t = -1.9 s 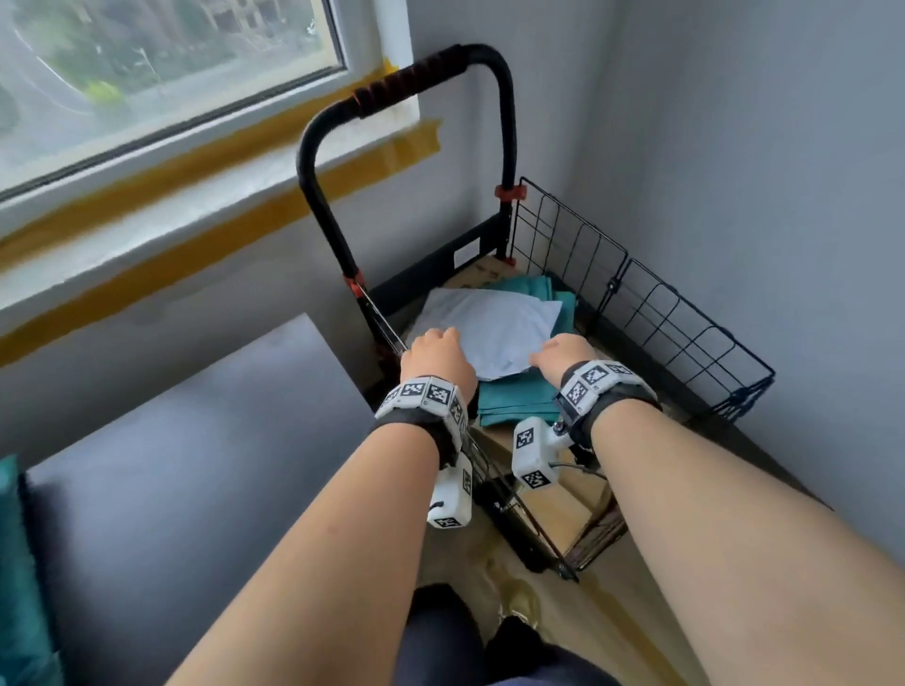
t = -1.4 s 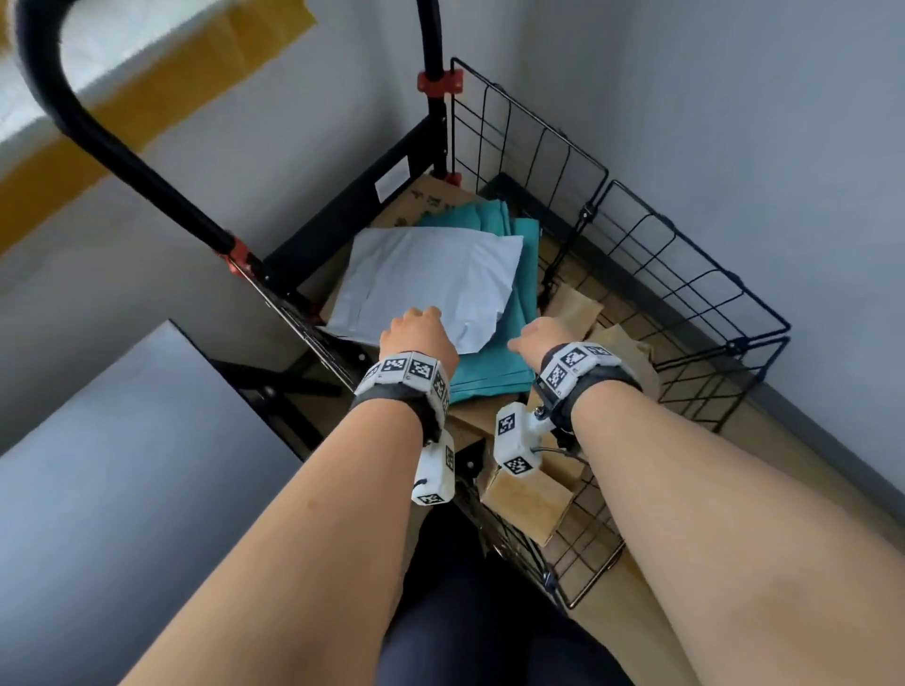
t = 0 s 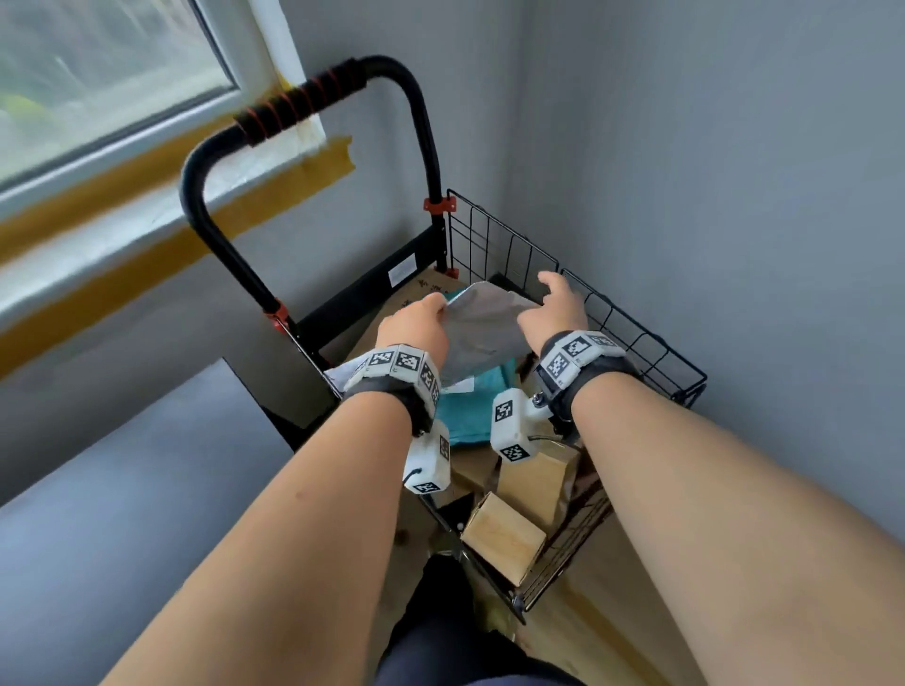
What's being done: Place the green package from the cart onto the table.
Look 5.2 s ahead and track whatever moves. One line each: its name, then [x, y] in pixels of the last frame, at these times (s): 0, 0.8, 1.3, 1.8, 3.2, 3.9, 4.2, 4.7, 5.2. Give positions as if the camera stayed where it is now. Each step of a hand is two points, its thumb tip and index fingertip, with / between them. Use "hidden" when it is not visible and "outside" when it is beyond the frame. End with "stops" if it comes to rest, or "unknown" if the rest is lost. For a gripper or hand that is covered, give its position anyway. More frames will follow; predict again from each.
light gray mailer bag: [474, 332] [414, 297] [220, 404] outside outside outside outside outside outside
left hand: [431, 319]/[446, 319] [358, 361]/[334, 292] [139, 491]/[90, 494] outside outside outside outside outside outside
right hand: [534, 317]/[535, 275] [478, 283]/[478, 289] [275, 338]/[278, 328] outside outside outside outside outside outside

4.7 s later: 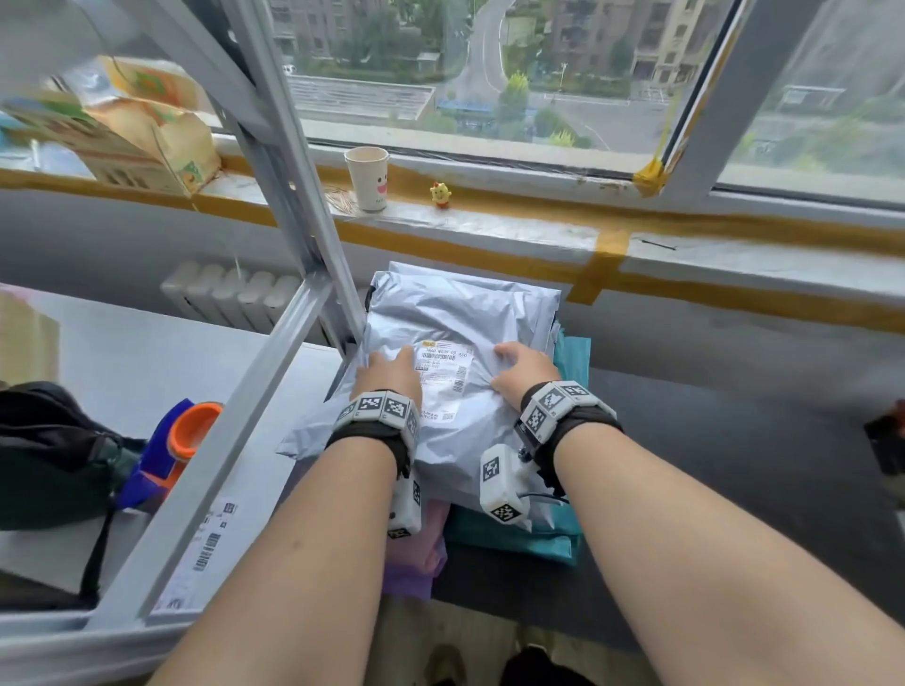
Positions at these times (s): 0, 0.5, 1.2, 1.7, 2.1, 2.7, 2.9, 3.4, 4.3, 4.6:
light gray mailer bag: [452, 379] [450, 370] [446, 374] [455, 352] [437, 366] [446, 363] [448, 368] [463, 380] hidden hidden
left hand: [402, 370]/[407, 363] [408, 356]/[407, 340] [372, 365]/[343, 337] [399, 342]/[393, 332] [399, 375]/[372, 355] [433, 353]/[417, 318] [467, 361]/[454, 323] [689, 423]/[679, 374] outside outside
right hand: [506, 378]/[493, 345] [508, 367]/[511, 337] [524, 389]/[525, 393] [507, 377]/[520, 366] [503, 386]/[520, 364] [525, 387]/[549, 367] [549, 402]/[578, 386] [793, 502]/[789, 489] outside outside

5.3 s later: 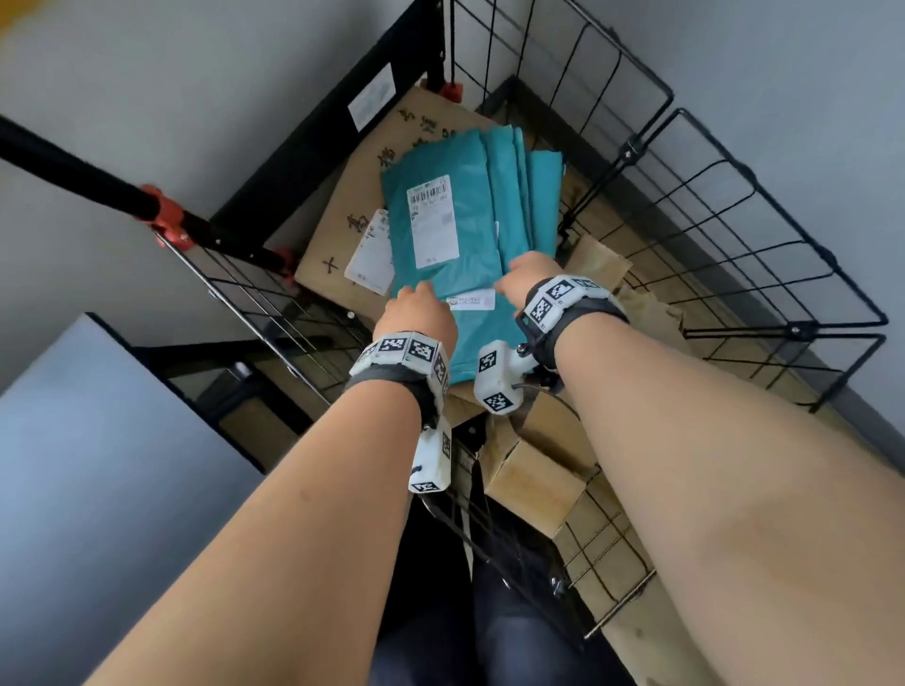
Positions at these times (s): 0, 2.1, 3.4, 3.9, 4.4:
small green package: [441, 215] [264, 237] outside outside outside
left hand: [437, 300]/[427, 292] [187, 443]/[147, 386] outside outside [234, 566]/[241, 499]
right hand: [500, 282]/[507, 290] [394, 373]/[392, 389] outside [39, 647]/[67, 608] [410, 492]/[417, 463]

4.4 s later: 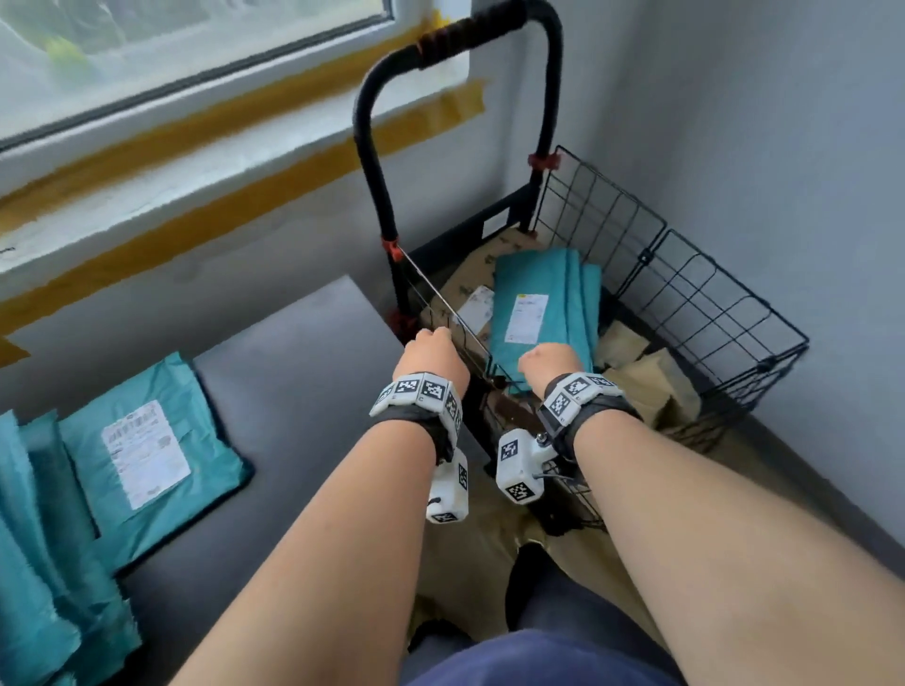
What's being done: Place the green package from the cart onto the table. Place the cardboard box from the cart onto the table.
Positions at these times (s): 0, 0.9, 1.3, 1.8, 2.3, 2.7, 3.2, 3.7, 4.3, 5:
green package with yellow-marked label: [530, 308] [530, 308] [530, 308] [521, 302] [525, 304] [531, 300] [532, 263] [414, 304] [184, 444] [184, 500]
left hand: [451, 354]/[451, 335] [545, 328]/[538, 314] [527, 333]/[520, 325] [513, 327]/[505, 320] [511, 334]/[503, 327] [520, 318]/[508, 316] [533, 299]/[511, 297] [396, 356]/[379, 345] [132, 511]/[105, 500] [230, 440]/[220, 426]
right hand: [535, 358]/[532, 360] [592, 339]/[591, 337] [563, 339]/[571, 338] [547, 334]/[545, 340] [535, 327]/[542, 331] [566, 314]/[567, 322] [603, 276]/[612, 274] [485, 327]/[489, 331] [243, 449]/[244, 456] [327, 396]/[324, 391]

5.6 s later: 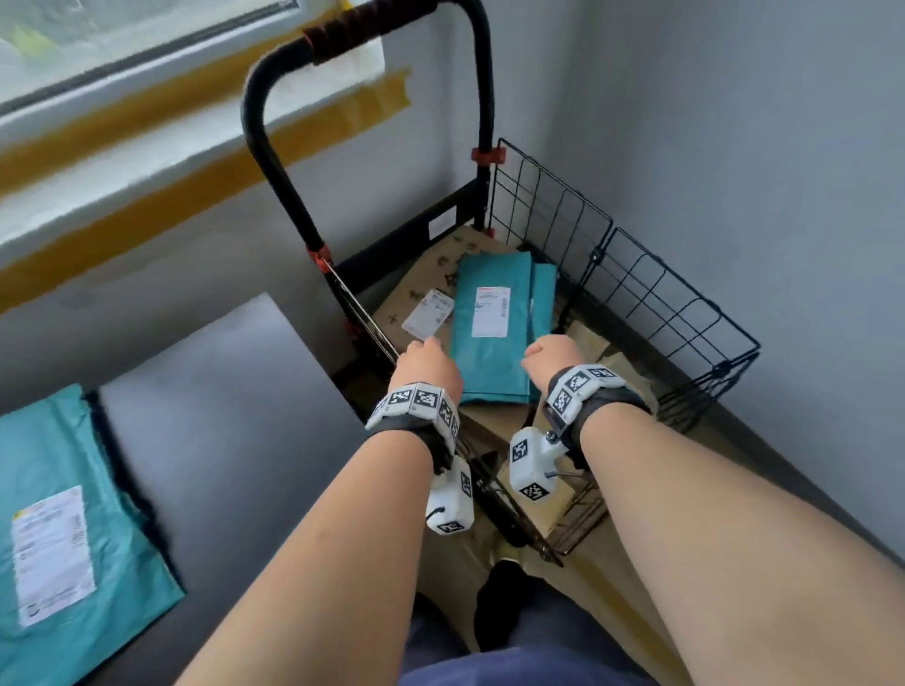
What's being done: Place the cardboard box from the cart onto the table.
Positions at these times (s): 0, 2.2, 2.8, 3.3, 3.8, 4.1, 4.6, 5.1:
green package with red-marked label: [492, 322] [512, 352] [426, 304] [220, 404] [82, 508] [78, 519] [37, 539] [37, 539]
left hand: [440, 361]/[433, 349] [474, 342]/[467, 337] [404, 344]/[409, 336] [114, 483]/[92, 446] outside outside [192, 408]/[195, 371] [452, 326]/[452, 304]
right hand: [530, 358]/[529, 371] [545, 327]/[546, 336] [481, 298]/[491, 298] [260, 412]/[254, 412] [100, 532]/[104, 523] [119, 509]/[131, 504] [321, 375]/[327, 382] [531, 336]/[537, 339]

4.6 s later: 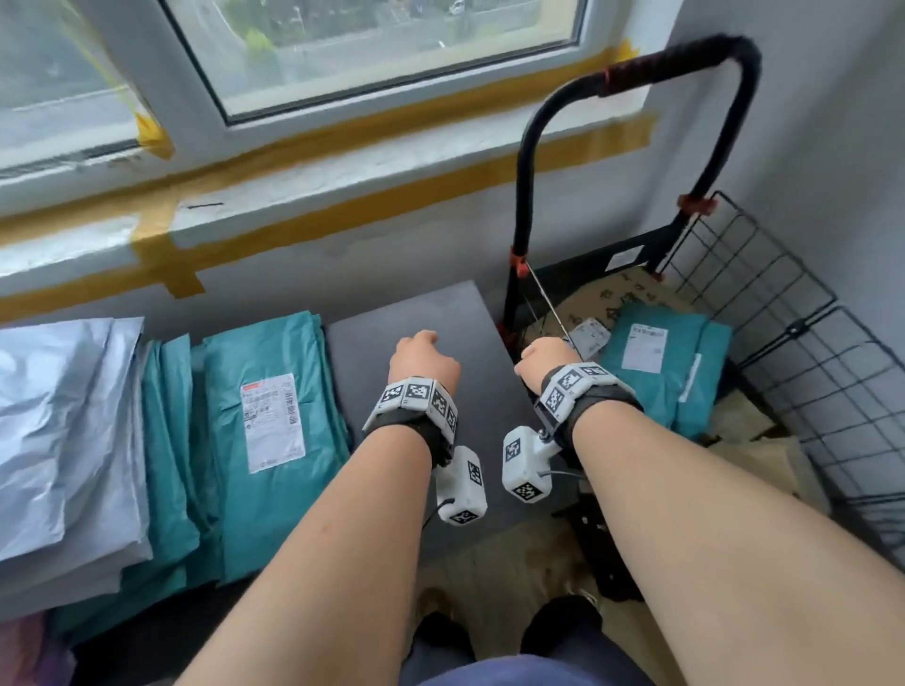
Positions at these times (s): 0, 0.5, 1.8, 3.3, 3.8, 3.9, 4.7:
green package with white label: [648, 361] [648, 361] [643, 357] [547, 325] [325, 390] [303, 400] [248, 408]
left hand: [436, 361]/[436, 331] [663, 357]/[659, 336] [616, 374]/[617, 361] [508, 359]/[514, 353] [252, 442]/[261, 434] [228, 451]/[231, 438] [261, 428]/[256, 402]
right hand: [530, 366]/[530, 374] [727, 390]/[727, 394] [651, 388]/[658, 395] [609, 357]/[612, 357] [372, 413]/[365, 411] [350, 422]/[343, 419] [359, 422]/[362, 411]

